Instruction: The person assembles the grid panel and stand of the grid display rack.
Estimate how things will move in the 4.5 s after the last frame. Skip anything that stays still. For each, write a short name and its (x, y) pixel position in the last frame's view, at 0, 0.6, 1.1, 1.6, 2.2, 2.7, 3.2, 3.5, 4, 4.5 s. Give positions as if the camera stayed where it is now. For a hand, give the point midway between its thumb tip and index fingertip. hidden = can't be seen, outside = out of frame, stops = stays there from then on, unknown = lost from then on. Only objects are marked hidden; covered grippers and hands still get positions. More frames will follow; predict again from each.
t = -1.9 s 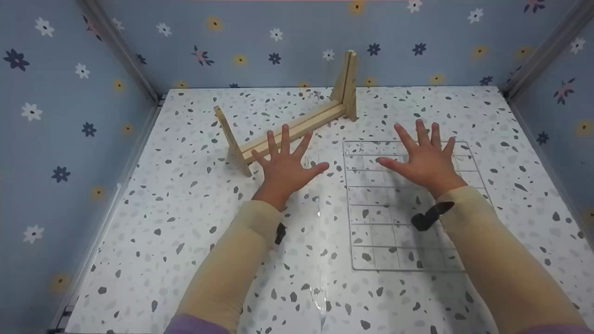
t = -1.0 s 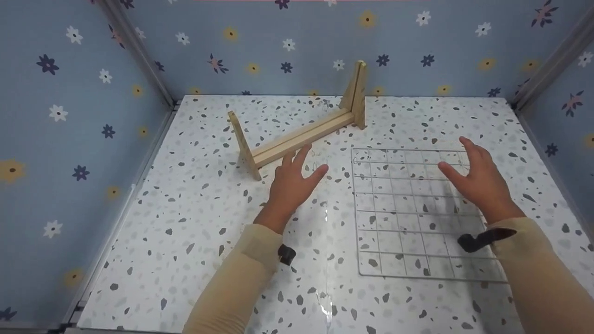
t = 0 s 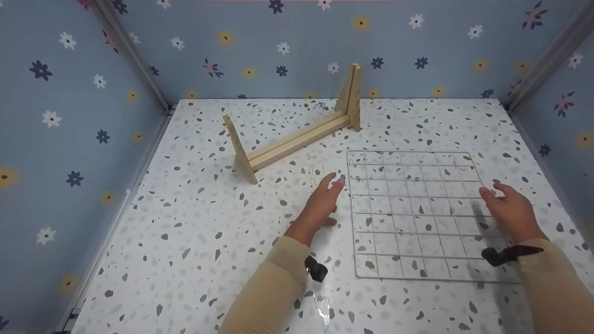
left hand: (331, 171) (334, 176) (335, 175) (334, 176) (342, 187) stops
right hand: (483, 181) (489, 184) (489, 196) (486, 196) (481, 191) (484, 189) (483, 186) stops

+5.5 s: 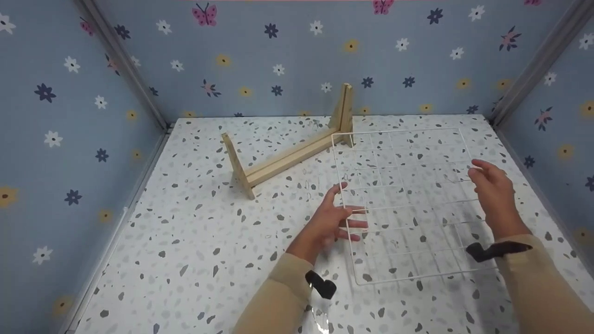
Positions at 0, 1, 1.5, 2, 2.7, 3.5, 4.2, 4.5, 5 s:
white wire grid panel: (411, 199) (408, 190) (408, 180) (410, 173) (417, 167) (415, 163) (424, 154) (428, 154) (432, 156)
left hand: (343, 191) (342, 182) (340, 174) (342, 170) (349, 171) (343, 166) (259, 130) (225, 120) (217, 126)
right hand: (465, 158) (431, 155) (425, 156) (419, 155) (415, 153) (412, 150) (422, 139) (426, 138) (430, 140)

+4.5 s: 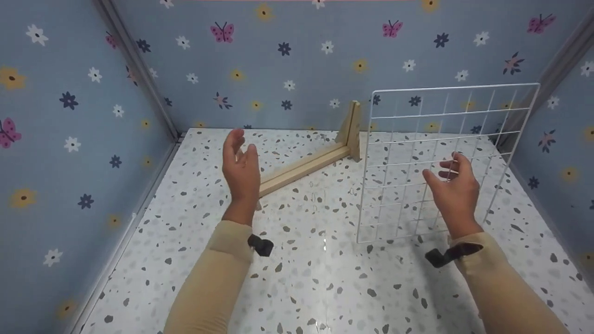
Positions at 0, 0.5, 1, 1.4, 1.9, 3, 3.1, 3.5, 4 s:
white wire grid panel: (434, 172) (438, 173) (442, 177) (445, 172) (445, 158) (439, 143) (438, 141) (437, 121) (430, 102)
wooden rack stand: (302, 169) (302, 169) (302, 171) (304, 172) (314, 176) (339, 187) (343, 188) (352, 193) (363, 197)
left hand: (239, 132) (229, 138) (235, 148) (236, 150) (246, 152) (272, 159) (274, 160) (284, 164) (294, 167)
right hand: (432, 156) (437, 158) (441, 161) (442, 157) (440, 144) (432, 132) (431, 130) (426, 114) (417, 94)

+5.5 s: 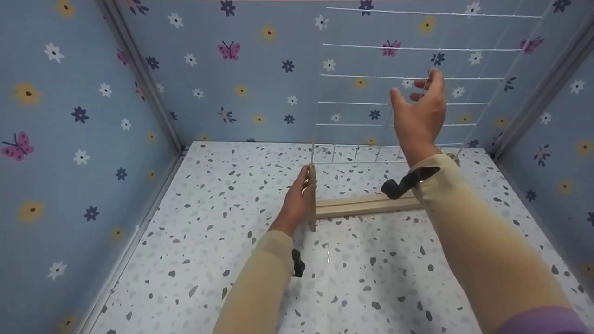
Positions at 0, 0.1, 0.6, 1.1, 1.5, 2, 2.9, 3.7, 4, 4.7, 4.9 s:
white wire grid panel: (411, 83) (411, 81) (406, 82) (406, 85) (407, 84) (405, 89) (401, 95) (399, 108) (398, 111) (399, 114) (398, 118)
right hand: (403, 75) (402, 73) (399, 75) (400, 78) (400, 77) (397, 83) (391, 88) (389, 103) (388, 105) (388, 109) (388, 112)

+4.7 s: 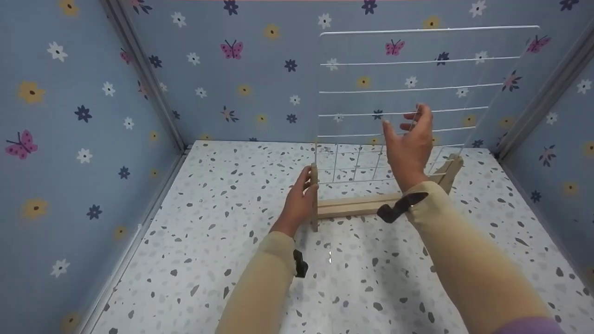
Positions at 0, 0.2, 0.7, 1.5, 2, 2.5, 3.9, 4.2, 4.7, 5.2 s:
white wire grid panel: (403, 114) (401, 118) (398, 121) (397, 129) (396, 138) (394, 145) stops
right hand: (392, 109) (391, 112) (388, 115) (387, 123) (384, 135) (383, 141) (380, 149) stops

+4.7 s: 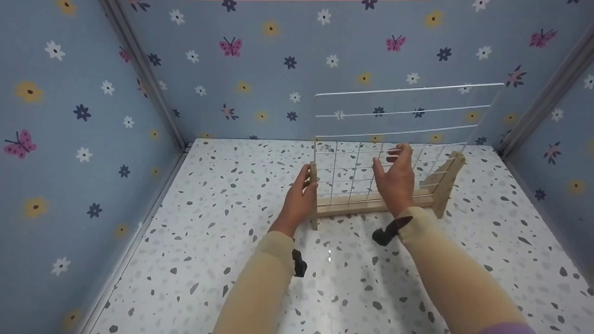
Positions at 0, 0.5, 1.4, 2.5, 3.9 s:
white wire grid panel: (392, 146) (391, 146) (392, 146) (389, 145) (376, 143)
left hand: (306, 167) (307, 168) (305, 170) (308, 162) (295, 148)
right hand: (377, 148) (377, 149) (386, 153) (449, 147) (439, 154)

